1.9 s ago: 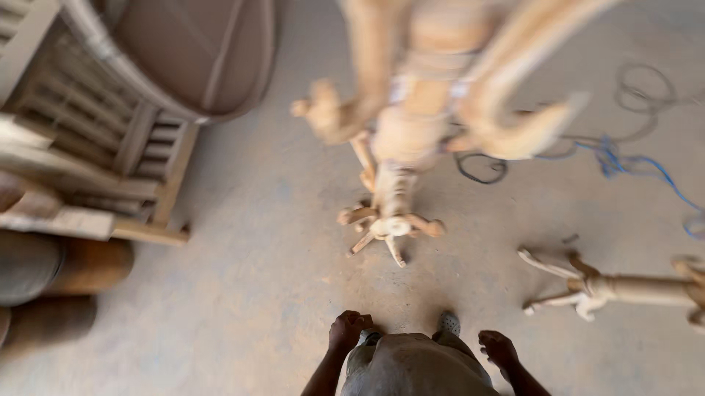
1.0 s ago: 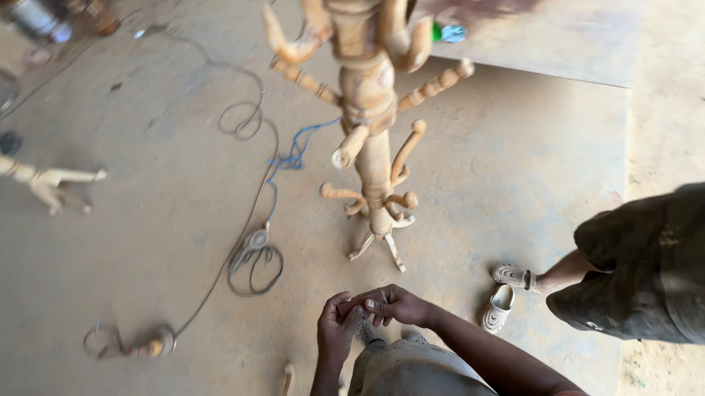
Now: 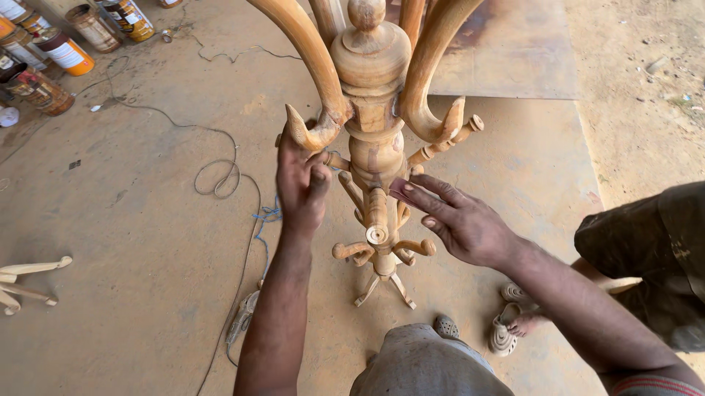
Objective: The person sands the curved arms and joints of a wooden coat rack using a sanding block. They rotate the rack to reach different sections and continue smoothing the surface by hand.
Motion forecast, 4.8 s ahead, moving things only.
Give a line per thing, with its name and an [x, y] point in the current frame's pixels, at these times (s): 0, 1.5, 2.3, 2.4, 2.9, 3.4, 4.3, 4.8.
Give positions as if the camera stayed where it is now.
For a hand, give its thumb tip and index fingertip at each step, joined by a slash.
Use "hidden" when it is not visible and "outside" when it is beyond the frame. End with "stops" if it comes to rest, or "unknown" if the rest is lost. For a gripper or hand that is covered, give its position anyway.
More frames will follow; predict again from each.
folded reddish-brown sandpaper: [401, 190] [385, 166] [369, 165] [372, 165] [398, 189] [402, 160] [388, 125] [390, 109]
wooden coat rack with curved arms: [377, 165] [386, 172] [385, 163] [388, 164] [383, 165] [374, 163] [372, 146] [384, 140]
left hand: [325, 175]/[302, 128] [332, 138]/[326, 149] [343, 143]/[337, 143] [345, 145]/[337, 148] [343, 146]/[325, 156] [331, 148]/[320, 160] [338, 142]/[328, 150] [355, 133]/[345, 144]
right hand: [427, 223]/[404, 191] [407, 182]/[370, 178] [409, 183]/[372, 183] [407, 186]/[372, 183] [404, 212]/[387, 192] [402, 155]/[404, 133] [380, 160]/[388, 126] [397, 153]/[400, 123]

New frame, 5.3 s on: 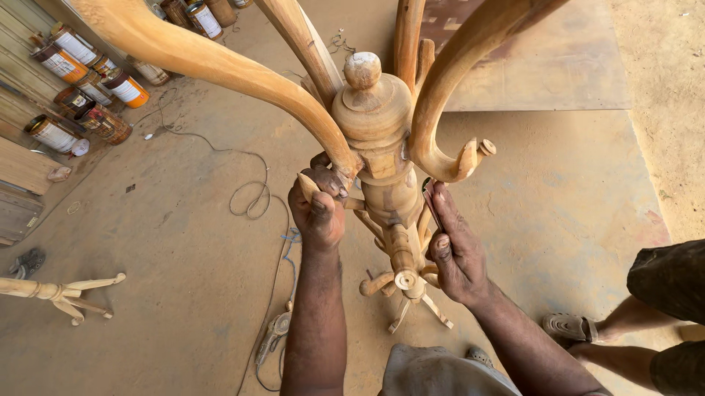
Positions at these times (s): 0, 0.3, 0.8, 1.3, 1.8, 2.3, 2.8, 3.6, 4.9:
folded reddish-brown sandpaper: [431, 200] [386, 247] [343, 184] [348, 195] [339, 181] [343, 192] [349, 198] [337, 178] [351, 203]
wooden coat rack with curved arms: [391, 198] [395, 198] [398, 196] [396, 193] [394, 189] [394, 185] stops
left hand: [322, 200]/[331, 186] [310, 165]/[295, 145] [311, 109]/[319, 95] [313, 113]/[322, 104] [314, 115]/[320, 104] [315, 115]/[323, 105] [313, 113]/[322, 104] stops
right hand: [441, 241]/[442, 196] [417, 275]/[399, 230] [339, 219]/[345, 177] [354, 219]/[348, 184] [356, 222]/[348, 194] [356, 226]/[346, 200] [353, 222]/[346, 192] [347, 217]/[343, 190] [353, 223]/[359, 184]

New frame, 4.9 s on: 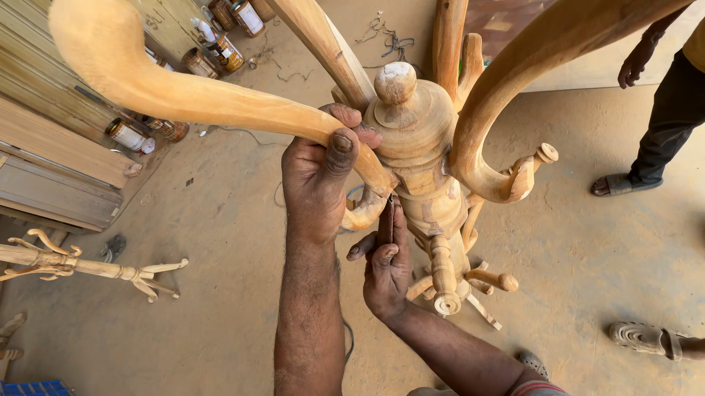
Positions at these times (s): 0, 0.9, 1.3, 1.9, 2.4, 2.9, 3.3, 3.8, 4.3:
folded reddish-brown sandpaper: [387, 221] [376, 238] [392, 218] [383, 229] [388, 215] [387, 215] [384, 221] [393, 210] [415, 175]
wooden coat rack with curved arms: [432, 206] [437, 204] [441, 205] [441, 201] [442, 197] [441, 195] [442, 193] [445, 190] [441, 161]
left hand: [343, 138]/[353, 118] [346, 137]/[354, 119] [353, 133]/[362, 117] [353, 122]/[363, 105] [352, 122]/[363, 108] [349, 119]/[356, 103] [348, 115]/[357, 101] [354, 112]/[365, 101] [372, 102]/[383, 88]
right hand: [390, 244]/[396, 199] [374, 268]/[389, 220] [397, 236]/[407, 191] [383, 243]/[399, 197] [387, 237]/[402, 194] [387, 240]/[402, 193] [384, 247]/[396, 201] [401, 222]/[403, 184] [412, 183]/[394, 169]

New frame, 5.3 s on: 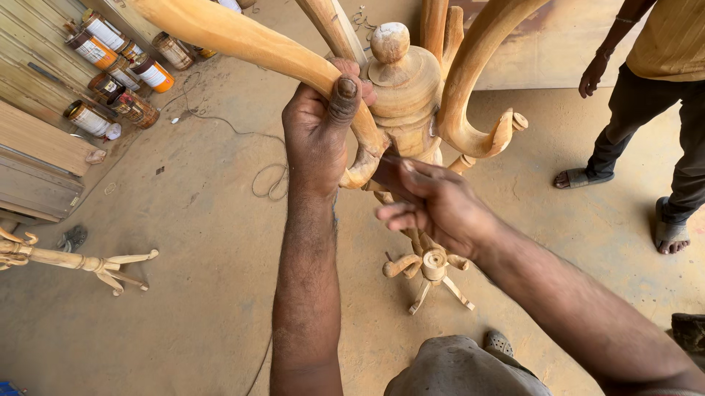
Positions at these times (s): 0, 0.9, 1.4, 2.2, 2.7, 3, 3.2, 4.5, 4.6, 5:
folded reddish-brown sandpaper: [390, 174] [381, 176] [359, 213] [351, 218] [360, 209] [371, 189] [369, 195] [361, 192] [358, 198] [351, 214]
wooden coat rack with curved arms: [416, 154] [418, 161] [418, 176] [421, 183] [419, 180] [421, 182] [421, 179] stops
left hand: [347, 88]/[357, 75] [349, 90]/[359, 82] [339, 99]/[347, 87] [331, 101]/[335, 89] [335, 104]/[340, 89] [339, 103]/[346, 95] [334, 108]/[340, 95] [326, 103]/[329, 89] stops
right hand: [415, 163]/[392, 163] [385, 156]/[361, 164] [372, 202]/[374, 164] [347, 253]/[369, 205] [348, 228]/[376, 187] [354, 213]/[386, 173] [354, 220]/[381, 175] [345, 220]/[374, 173] [346, 220]/[373, 173] [338, 231]/[367, 187]

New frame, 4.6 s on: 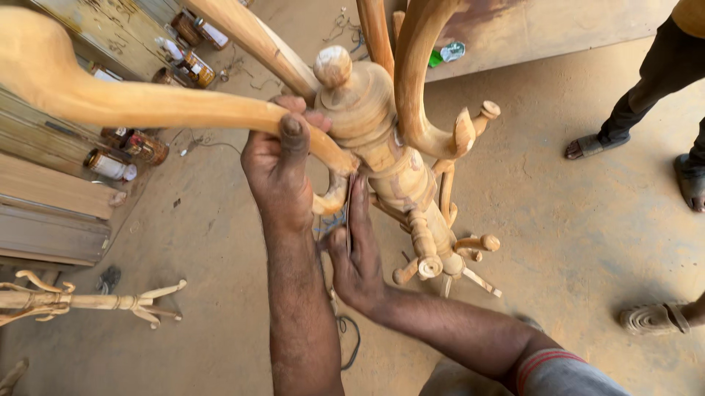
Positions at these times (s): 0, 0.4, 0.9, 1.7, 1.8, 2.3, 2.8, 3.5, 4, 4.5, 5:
folded reddish-brown sandpaper: [349, 209] [346, 225] [346, 193] [345, 234] [359, 238] [359, 197] [236, 221] [285, 212] [257, 198] [293, 222] [303, 210]
wooden coat rack with curved arms: [401, 181] [402, 179] [405, 179] [399, 172] [399, 172] [394, 167] [413, 181] [399, 182] stops
left hand: [292, 123]/[300, 107] [292, 118]/[301, 103] [293, 117]/[300, 99] [220, 128]/[306, 91] [223, 120]/[303, 84] [282, 170]/[264, 110] [238, 218]/[220, 194] [271, 204]/[261, 179] [267, 185]/[258, 163] [264, 181]/[255, 161] [267, 169]/[259, 151]
right hand: [339, 233]/[361, 181] [335, 244]/[358, 195] [343, 233]/[361, 185] [350, 258]/[340, 216] [366, 273]/[359, 230] [358, 233]/[365, 182] [244, 230]/[227, 106] [175, 150]/[219, 142] [207, 150]/[223, 145] [231, 157]/[230, 145] [235, 162]/[232, 147]

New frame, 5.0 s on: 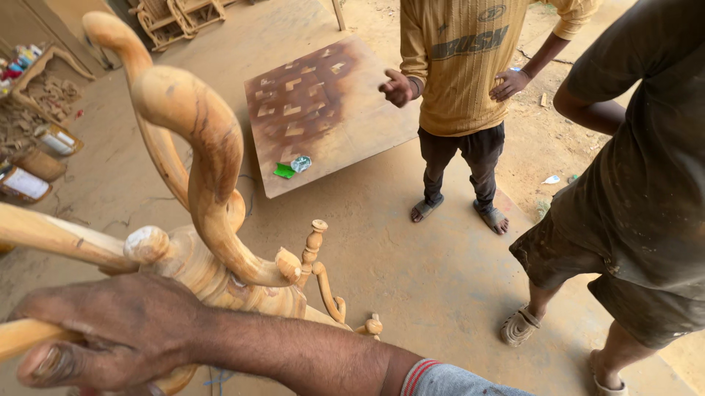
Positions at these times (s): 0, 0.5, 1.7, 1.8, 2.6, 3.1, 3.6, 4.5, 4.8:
folded reddish-brown sandpaper: [162, 372] [172, 352] [189, 302] [190, 295] [204, 322] [181, 274] [206, 318] [181, 277] [209, 339]
wooden coat rack with curved arms: [264, 305] [245, 276] [226, 293] [228, 297] [230, 300] [225, 297] [228, 300] stops
left hand: [105, 342]/[92, 324] [174, 338]/[144, 330] [194, 311]/[191, 293] [194, 305]/[198, 290] [190, 308]/[202, 296] [186, 297]/[201, 279] [201, 299]/[183, 286] [201, 288]/[171, 285] [213, 324]/[202, 315]
right hand: [50, 357]/[49, 333] [111, 278]/[102, 282] [143, 231]/[124, 241] [145, 226]/[126, 238] [142, 236]/[126, 235] [142, 222]/[117, 222] [156, 225]/[132, 226] [151, 212]/[124, 216] [141, 212]/[123, 217]

